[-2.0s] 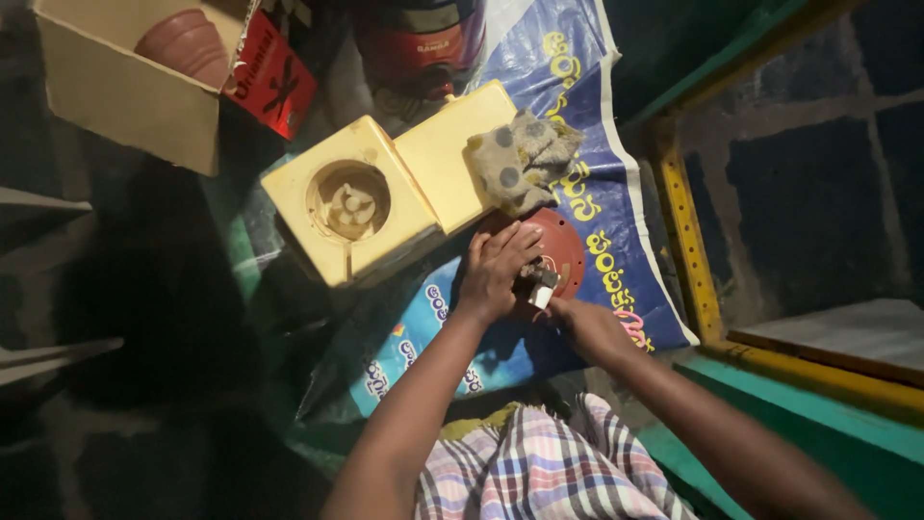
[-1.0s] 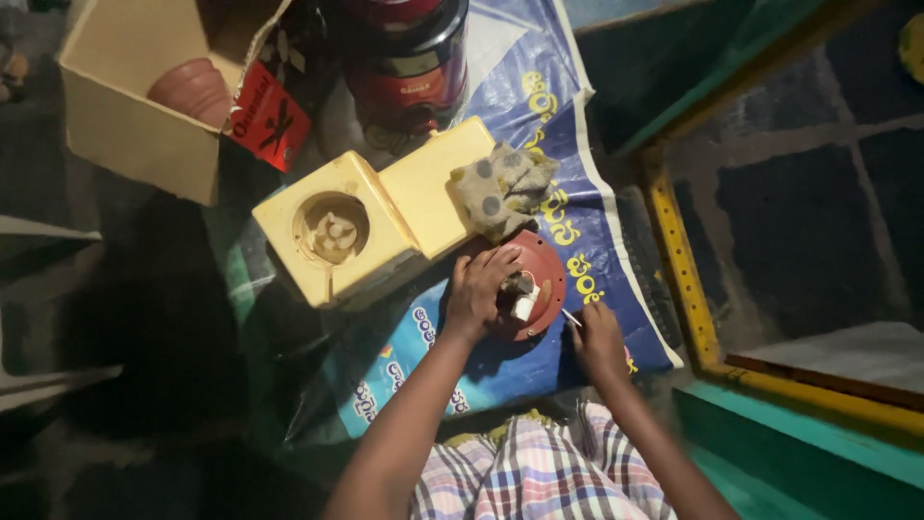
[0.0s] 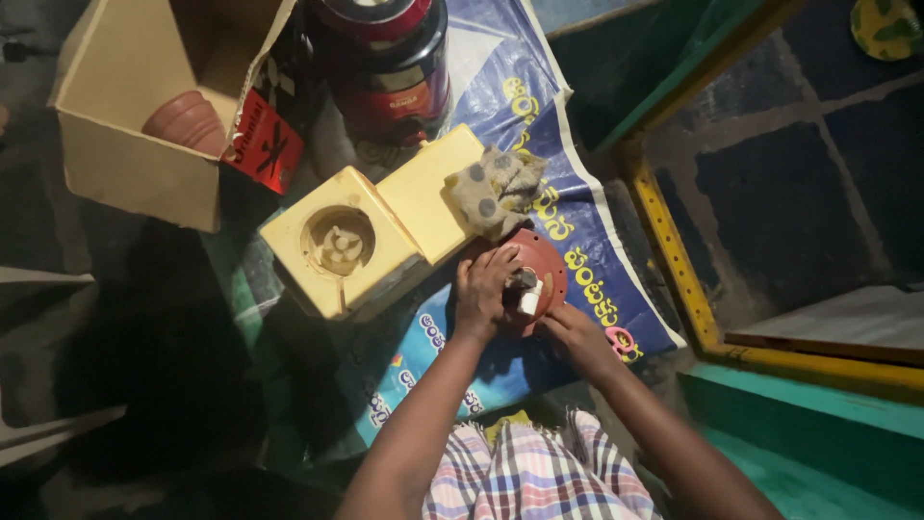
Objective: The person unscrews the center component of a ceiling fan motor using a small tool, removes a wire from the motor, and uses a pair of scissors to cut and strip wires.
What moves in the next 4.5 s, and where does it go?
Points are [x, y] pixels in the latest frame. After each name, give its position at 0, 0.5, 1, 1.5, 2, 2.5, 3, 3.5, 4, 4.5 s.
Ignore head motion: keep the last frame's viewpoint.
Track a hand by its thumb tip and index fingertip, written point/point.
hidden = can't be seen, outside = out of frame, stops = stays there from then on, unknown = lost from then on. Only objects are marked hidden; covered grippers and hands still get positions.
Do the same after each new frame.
small metal tool: [565, 318] [584, 310] [557, 323] [555, 327] [555, 327] [553, 331] [546, 328] stops
right hand: [550, 334]/[542, 321] [595, 325]/[602, 318] [579, 345]/[570, 328] [577, 341]/[561, 322] [565, 337]/[567, 333] [556, 334]/[560, 334] [571, 339]/[562, 328] [545, 333]/[550, 339] [541, 332]/[557, 345] [568, 341]/[563, 327]

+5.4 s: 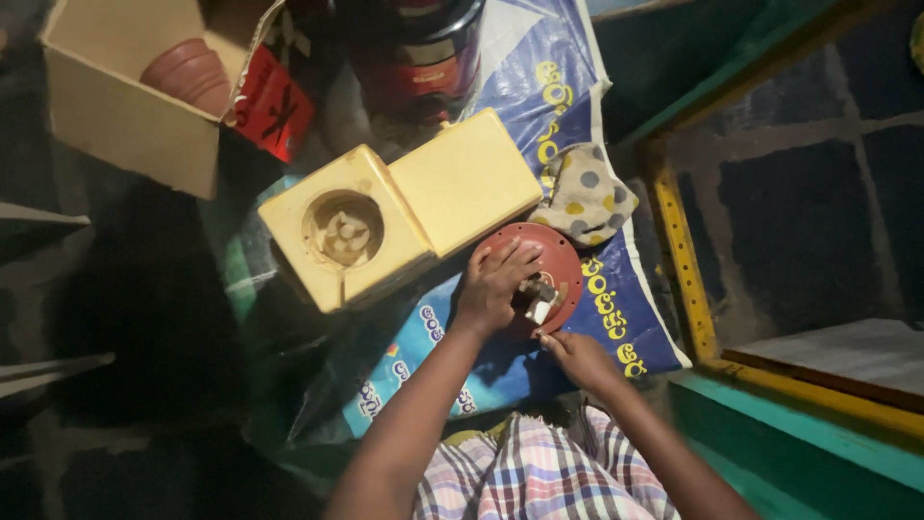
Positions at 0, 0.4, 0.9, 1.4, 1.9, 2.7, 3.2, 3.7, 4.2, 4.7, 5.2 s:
small metal tool: [543, 335] [544, 334] [550, 336] [544, 331] [548, 329] [557, 332] [552, 330] [553, 332] [540, 342] [513, 359] [523, 359]
left hand: [513, 286]/[537, 264] [515, 286]/[539, 264] [516, 291]/[541, 267] [528, 299]/[546, 270] [519, 279]/[544, 261] [518, 279]/[543, 256] [516, 279]/[542, 256] [518, 279]/[542, 256] [496, 304]/[499, 285] [503, 335]/[502, 337] [509, 332]/[510, 340]
right hand: [543, 338]/[542, 339] [545, 339]/[555, 348] [564, 345]/[565, 343] [568, 346]/[571, 343] [551, 337]/[555, 338] [557, 338]/[564, 340] [552, 335]/[554, 330] [559, 337]/[570, 332] [541, 353]/[547, 341] [512, 373]/[519, 360] [524, 373]/[530, 361]

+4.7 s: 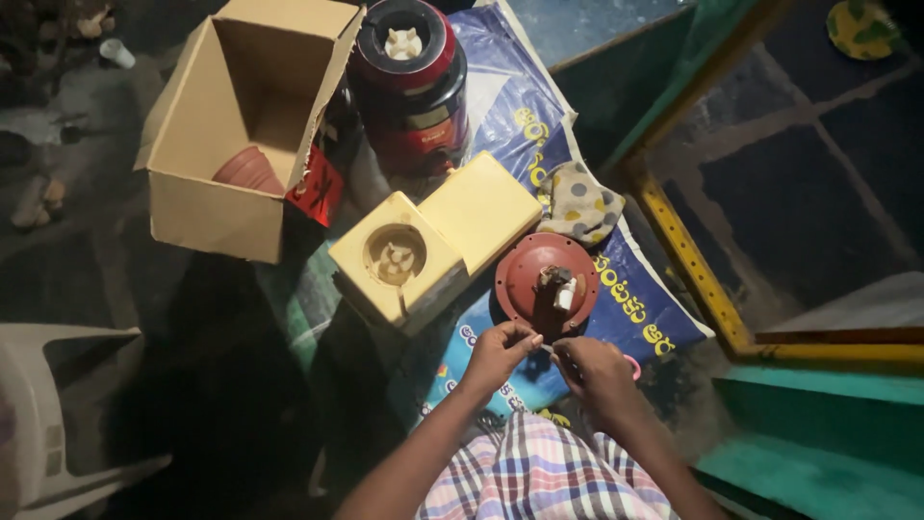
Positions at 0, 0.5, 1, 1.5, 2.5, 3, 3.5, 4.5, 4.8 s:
small metal tool: [550, 350] [559, 348] [592, 335] [623, 321] [625, 316] [609, 333] [583, 332] [574, 338] [572, 336]
left hand: [537, 337]/[537, 340] [541, 334]/[544, 343] [571, 325]/[575, 333] [604, 308]/[611, 315] [630, 313]/[622, 309] [571, 286]/[561, 292] [572, 289]/[549, 240] [567, 296]/[563, 270] [566, 294]/[562, 270]
right hand: [552, 362]/[556, 350] [563, 359]/[566, 349] [600, 343]/[599, 336] [631, 325]/[622, 329] [629, 324]/[625, 325] [612, 334]/[603, 336] [590, 339]/[590, 337] [580, 344]/[578, 339] [590, 344]/[584, 339]

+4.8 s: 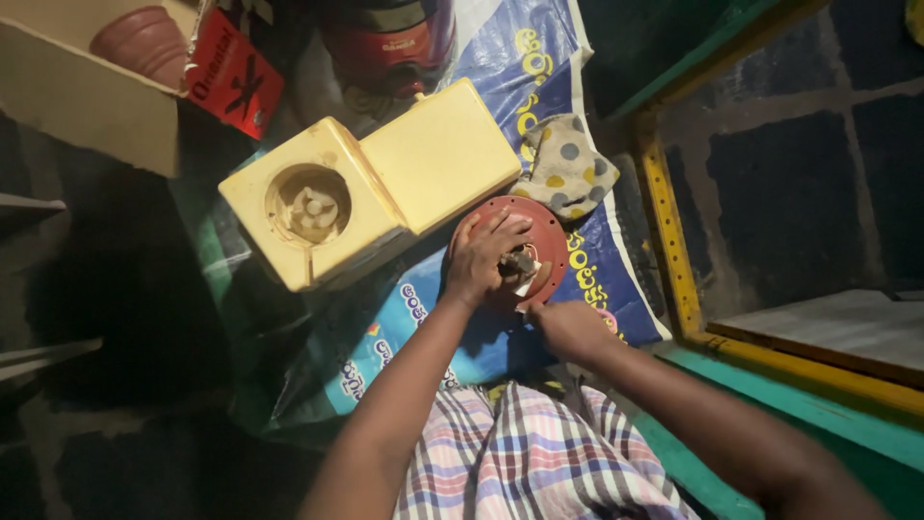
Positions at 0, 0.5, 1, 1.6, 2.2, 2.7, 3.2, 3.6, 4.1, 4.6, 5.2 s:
reddish-brown ceiling fan motor: [508, 253] [510, 251] [511, 247] [511, 245] [520, 248] [518, 247] [517, 245] [515, 245] [520, 246] [527, 248] [514, 240]
small metal tool: [525, 309] [526, 309] [530, 299] [530, 299] [535, 303] [531, 307] [535, 306] [538, 310] [539, 305] [540, 310] [574, 306]
left hand: [527, 267]/[530, 240] [528, 260]/[528, 238] [525, 256]/[529, 232] [525, 263]/[533, 239] [537, 258]/[539, 233] [536, 258]/[535, 230] [538, 255]/[535, 229] [540, 259]/[535, 233] [543, 268]/[540, 237] [540, 266]/[546, 240] [534, 249]/[518, 210]
right hand: [542, 323]/[538, 315] [527, 311]/[527, 325] [548, 315]/[551, 316] [552, 311]/[555, 310] [538, 313]/[550, 316] [530, 313]/[534, 316] [534, 311]/[540, 314] [532, 309]/[532, 318] [546, 320]/[547, 317] [539, 320]/[547, 316] [573, 318]/[571, 302]

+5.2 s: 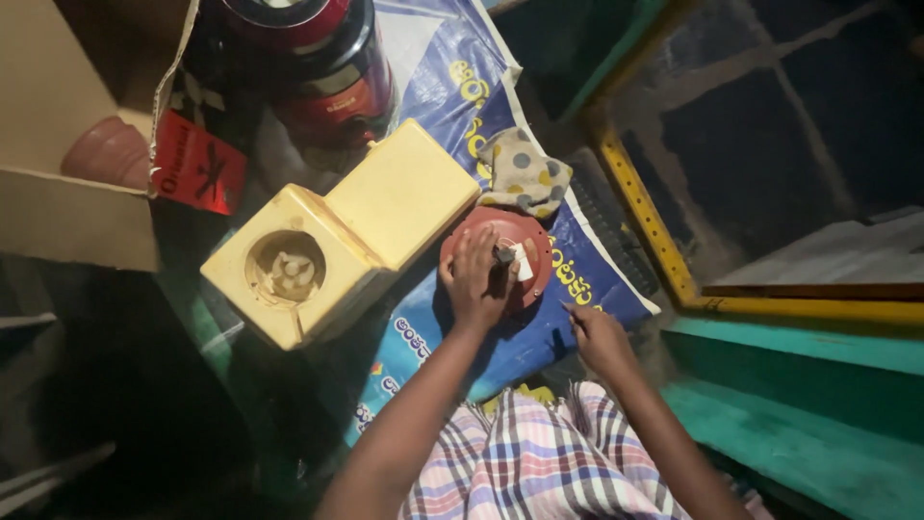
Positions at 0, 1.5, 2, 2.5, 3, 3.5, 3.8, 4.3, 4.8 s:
small metal tool: [569, 309] [556, 274] [551, 248] [556, 263] [546, 253] [554, 261] [545, 249] stops
left hand: [516, 265]/[494, 231] [500, 256]/[504, 229] [502, 263]/[502, 232] [488, 255]/[508, 235] [482, 253]/[490, 229] [502, 257]/[478, 229] [506, 262]/[479, 232] stops
right hand: [570, 321]/[565, 306] [568, 285]/[564, 275] [563, 266]/[565, 267] [570, 283]/[558, 273] [548, 265]/[553, 259] [556, 271]/[558, 261] [546, 258]/[548, 256] [542, 254]/[547, 253] [539, 252]/[547, 246]

